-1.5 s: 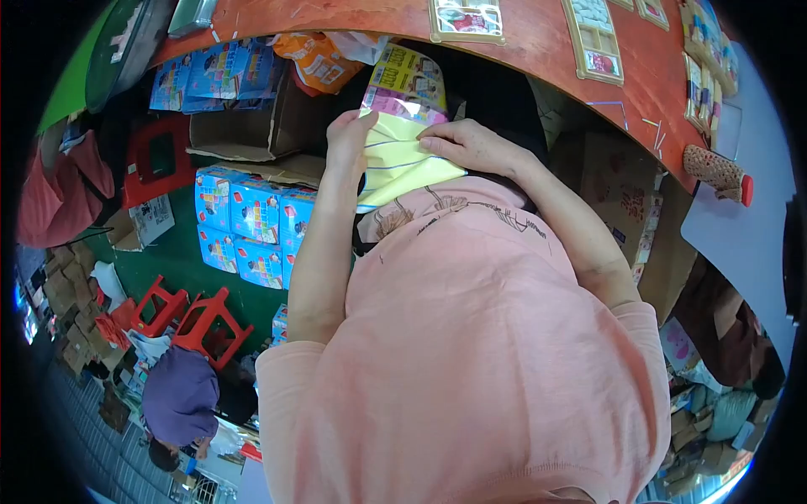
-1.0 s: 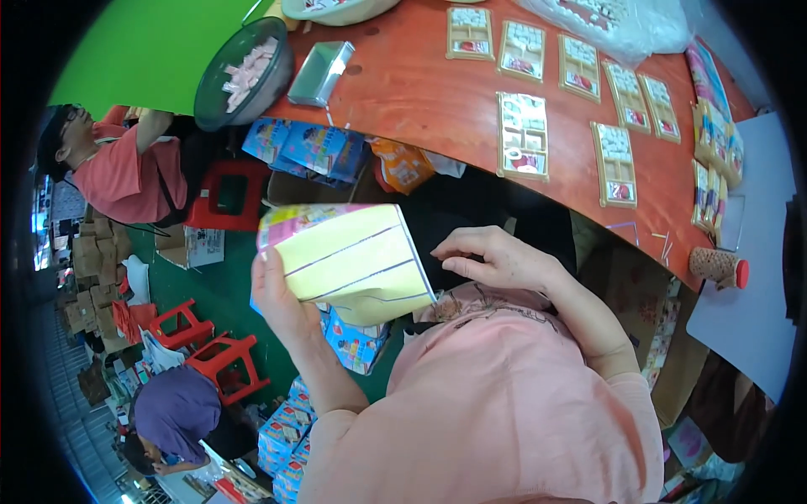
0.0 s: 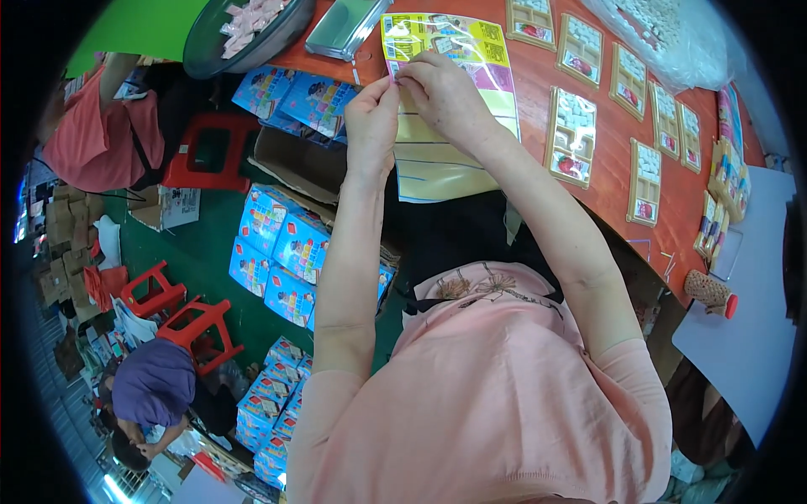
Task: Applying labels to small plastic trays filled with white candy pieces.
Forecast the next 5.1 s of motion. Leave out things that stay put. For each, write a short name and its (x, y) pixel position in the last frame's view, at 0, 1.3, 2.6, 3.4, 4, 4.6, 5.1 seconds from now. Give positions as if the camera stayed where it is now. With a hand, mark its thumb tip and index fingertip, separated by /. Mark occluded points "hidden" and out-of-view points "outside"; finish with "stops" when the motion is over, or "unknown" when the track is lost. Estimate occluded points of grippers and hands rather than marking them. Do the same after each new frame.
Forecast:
yellow label backing sheet: (448, 113) (447, 67) (423, 59) (514, 81) stops
pink label strip: (473, 77) (556, 6) (678, 140) (593, 158) (588, 160) (568, 137) (561, 155)
yellow label strip: (460, 53) outside outside (518, 6) stops
yellow label strip: (444, 28) outside outside outside stops
left hand: (394, 84)/(404, 75) (383, 41)/(376, 38) (462, 11)/outside (546, 136)/(563, 144) (547, 144)/(539, 163) (537, 121)/(530, 138) (533, 152)/(523, 162)
right hand: (405, 83)/(403, 74) (626, 29)/(613, 16) (710, 177)/(706, 163) (629, 180)/(649, 156) (633, 178)/(637, 163) (600, 156)/(601, 145) (594, 171)/(584, 150)

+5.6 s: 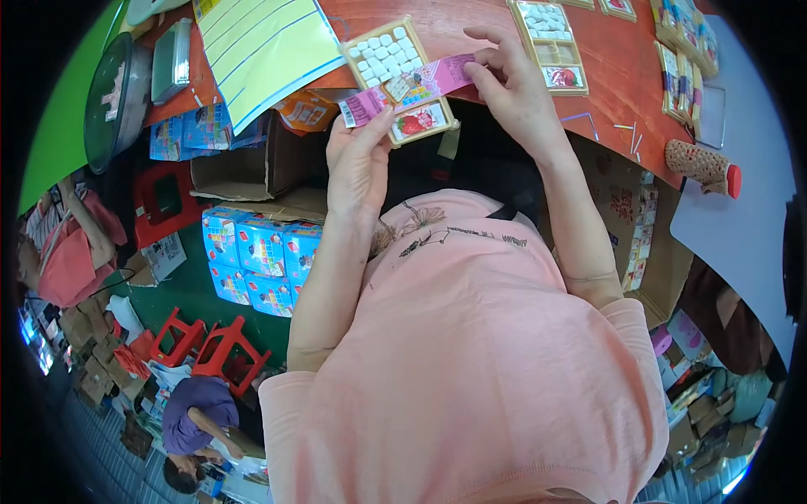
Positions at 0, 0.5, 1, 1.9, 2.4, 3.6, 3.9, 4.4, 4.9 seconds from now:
yellow label backing sheet: (265, 48) (265, 48) (265, 48) (265, 48) (255, 38) (332, 75) (329, 83) (342, 105) (333, 114)
pink label strip: (409, 88) (433, 113) (430, 94) (426, 179) (570, 83) (649, 84) stops
yellow label strip: outside outside outside outside (253, 8) (289, 8) (282, 38) (285, 56) (263, 77)
yellow label strip: outside outside outside outside outside outside (273, 21) (283, 28) (270, 39)
plastic tray of white candy: (400, 83) (448, 97) (446, 78) (434, 212) (574, 63) (648, 77) stops
left hand: (387, 108)/(371, 90) (423, 124)/(399, 98) (414, 104)/(396, 84) (429, 137)/(421, 88) (292, 66)/(255, 62) (273, 71)/(244, 72) (280, 88)/(249, 100) (278, 102)/(279, 95) (284, 114)/(281, 108)
right hand: (468, 63)/(463, 42) (461, 103)/(441, 77) (462, 102)/(446, 78) (458, 201)/(434, 189) (584, 96)/(588, 64) (370, 75)/(361, 43) (356, 58)/(347, 41) (294, 77)/(285, 67) (286, 108)/(276, 98)

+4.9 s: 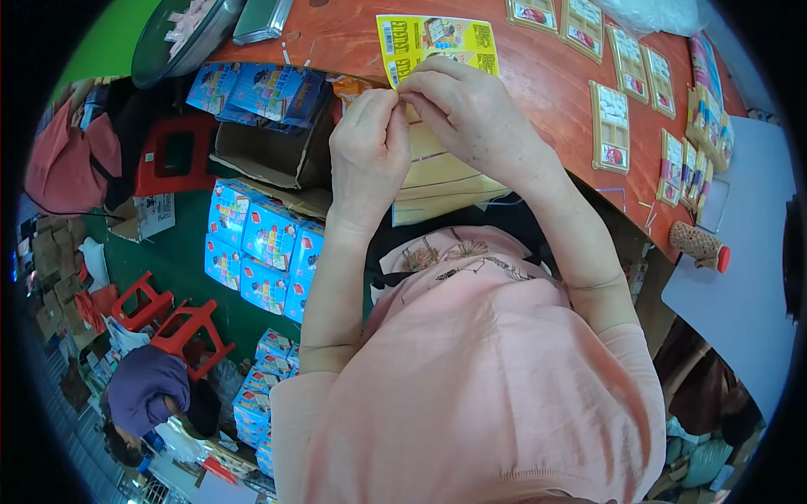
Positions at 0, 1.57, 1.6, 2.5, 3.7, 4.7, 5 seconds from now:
yellow label backing sheet: (441, 126) (421, 107) (410, 101) (399, 26) stops
yellow label strip: (441, 66) (485, 23) (500, 18) (628, 91) (632, 141) (594, 165) (578, 165)
yellow label strip: (436, 34) (407, 10) (396, 6) outside stops
plastic tray of white candy: (610, 127) (610, 127) (610, 127) (610, 127) (610, 127) (579, 158) (559, 157)
left hand: (401, 106)/(400, 99) (344, 74)/(357, 74) (335, 69)/(348, 68) (545, 101)/(541, 78) (588, 130)/(569, 107) (517, 156)/(499, 139) (507, 159)/(481, 147)
right hand: (413, 101)/(409, 88) (519, 30)/(507, 29) (552, 30)/(539, 27) (552, 120)/(569, 106) (650, 140)/(648, 130) (592, 170)/(583, 151) (581, 173)/(572, 151)

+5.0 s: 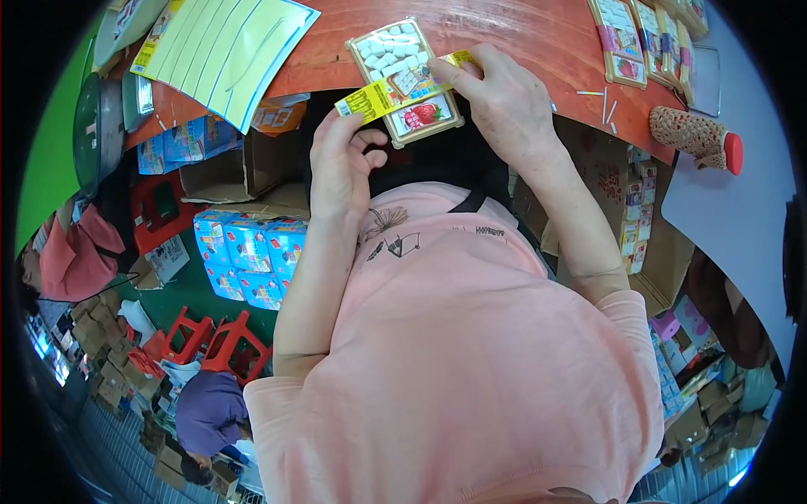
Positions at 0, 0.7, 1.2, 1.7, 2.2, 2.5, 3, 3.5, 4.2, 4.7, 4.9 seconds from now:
yellow label strip: (406, 86) (415, 132) (408, 131) (373, 120) (383, 141) (395, 149) (429, 82) (464, 61) (618, 28) (612, 21) (622, 36)
plastic tray of white candy: (403, 83) (415, 106) (417, 107) (402, 94) (406, 178) (409, 180) (411, 65) (445, 40) (611, 22) (625, 22) (629, 38)
left hand: (361, 112)/(348, 107) (405, 140)/(417, 121) (408, 144)/(414, 122) (370, 130)/(329, 127) (373, 169)/(363, 145) (393, 185)/(388, 162) (401, 71)/(387, 48) (371, 26)/(441, 34) (302, 74)/(317, 57) (222, 103)/(206, 116) (243, 104)/(223, 116)
right hand: (469, 84)/(434, 64) (450, 104)/(437, 84) (441, 122)/(428, 91) (405, 140)/(407, 105) (416, 171)/(408, 146) (418, 184)/(404, 155) (415, 113)/(454, 42) (450, 78)/(460, 40) (595, 34)/(626, 22) (593, 15)/(626, 3) (408, 9)/outside

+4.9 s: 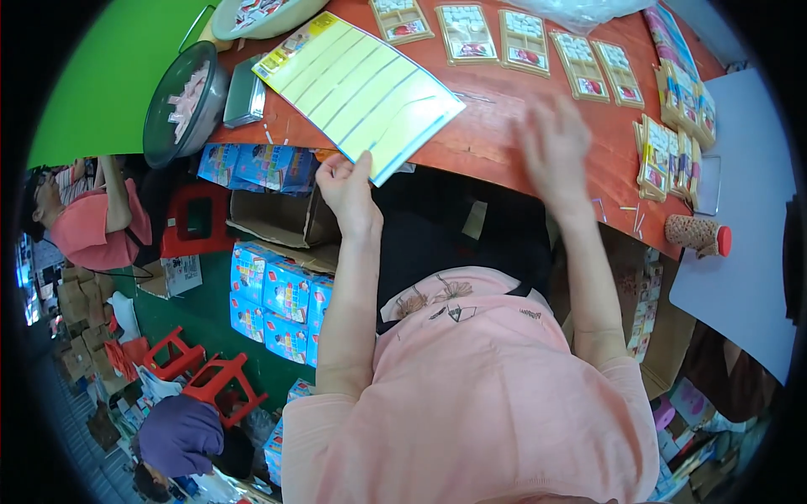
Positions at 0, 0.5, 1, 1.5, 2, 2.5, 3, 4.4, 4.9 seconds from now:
yellow label backing sheet: (358, 96) (370, 107) (366, 108) (349, 107) (407, 112) (422, 137) (413, 147) (353, 211) (394, 204)
yellow label strip: (294, 43) (310, 49) (310, 47) (315, 37) (382, 26) (384, 50) (373, 79) (307, 142) (389, 131)
plastic tray of white candy: (400, 18) (397, 14) (399, 24) (460, 95) (554, 143) (547, 136) (564, 149) stops
left hand: (362, 153)/(334, 156) (375, 172)/(354, 168) (361, 173)/(345, 170) (317, 169)/(302, 166) (368, 168)/(353, 161) (396, 202)/(382, 184) (356, 135)/(343, 139) (289, 241)/(296, 236) (366, 193)/(372, 172)
right hand: (527, 125)/(536, 98) (387, 39)/(404, 17) (396, 41)/(406, 21) (463, 115)/(465, 86) (542, 143)/(566, 113) (526, 136)/(540, 99) (430, 167)/(422, 130) (431, 123)/(429, 103) (391, 181)/(382, 168)

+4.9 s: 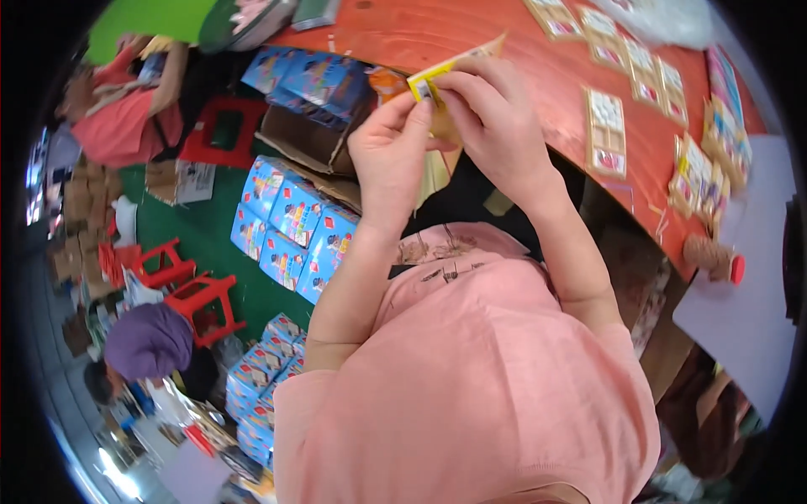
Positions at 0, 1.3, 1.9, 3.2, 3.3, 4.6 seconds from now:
yellow label backing sheet: (444, 126) (436, 135) (432, 141) (440, 133) (441, 133) (419, 60)
yellow label strip: (454, 66) (452, 77) (450, 83) (452, 100) (454, 101) (702, 132)
left hand: (426, 98)/(434, 86) (433, 112)/(407, 77) (426, 118)/(402, 86) (427, 135)/(412, 100) (427, 136)/(413, 101) (339, 2)/outside
right hand: (453, 95)/(450, 77) (447, 111)/(449, 104) (435, 120)/(435, 111) (441, 134)/(445, 126) (441, 136)/(446, 129) (732, 176)/(726, 157)

